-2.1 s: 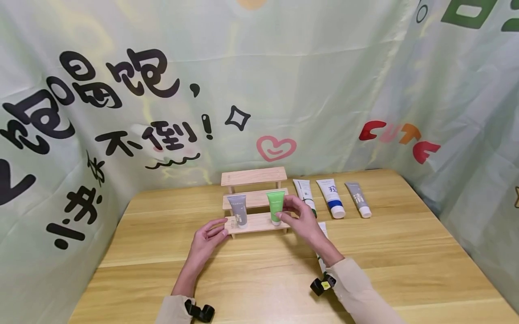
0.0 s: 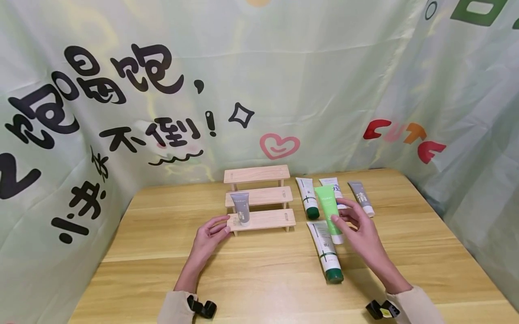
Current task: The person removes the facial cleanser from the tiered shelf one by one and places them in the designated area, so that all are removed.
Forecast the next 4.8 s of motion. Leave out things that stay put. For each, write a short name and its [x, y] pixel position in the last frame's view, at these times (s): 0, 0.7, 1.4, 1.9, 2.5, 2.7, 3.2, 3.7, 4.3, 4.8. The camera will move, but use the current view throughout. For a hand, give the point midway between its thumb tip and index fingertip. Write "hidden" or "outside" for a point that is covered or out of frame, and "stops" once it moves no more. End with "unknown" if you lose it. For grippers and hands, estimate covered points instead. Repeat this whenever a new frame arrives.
light green cleanser tube: [331, 213] [348, 234] [352, 248] stops
right hand: [340, 208] [356, 226] [355, 240] [356, 239] [359, 236] [356, 229] [333, 217] [308, 207] [277, 204] [258, 204]

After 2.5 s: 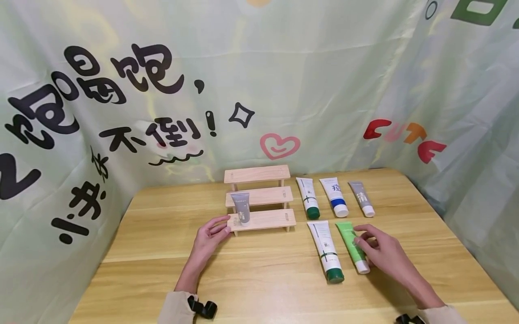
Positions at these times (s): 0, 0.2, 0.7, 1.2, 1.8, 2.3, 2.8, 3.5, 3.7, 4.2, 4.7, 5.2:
gray cleanser tube with white cap: [242, 208] [242, 208] [242, 208] [242, 208] [242, 208] [242, 208] [242, 209] [247, 206] [253, 205] [266, 206] [288, 207] [317, 211]
right hand: [359, 236] [356, 229] [334, 217] [308, 207] [278, 204] [258, 204] [249, 207] [254, 206] [258, 204] [272, 202] [296, 202] [327, 207]

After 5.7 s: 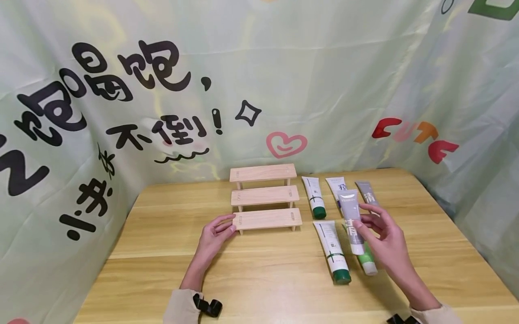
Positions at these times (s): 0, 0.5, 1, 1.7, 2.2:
gray cleanser tube with white cap: [353, 222] [374, 230] [384, 243] [389, 249] [391, 249]
right hand: [364, 215] [384, 221] [391, 233] [394, 237] [397, 239]

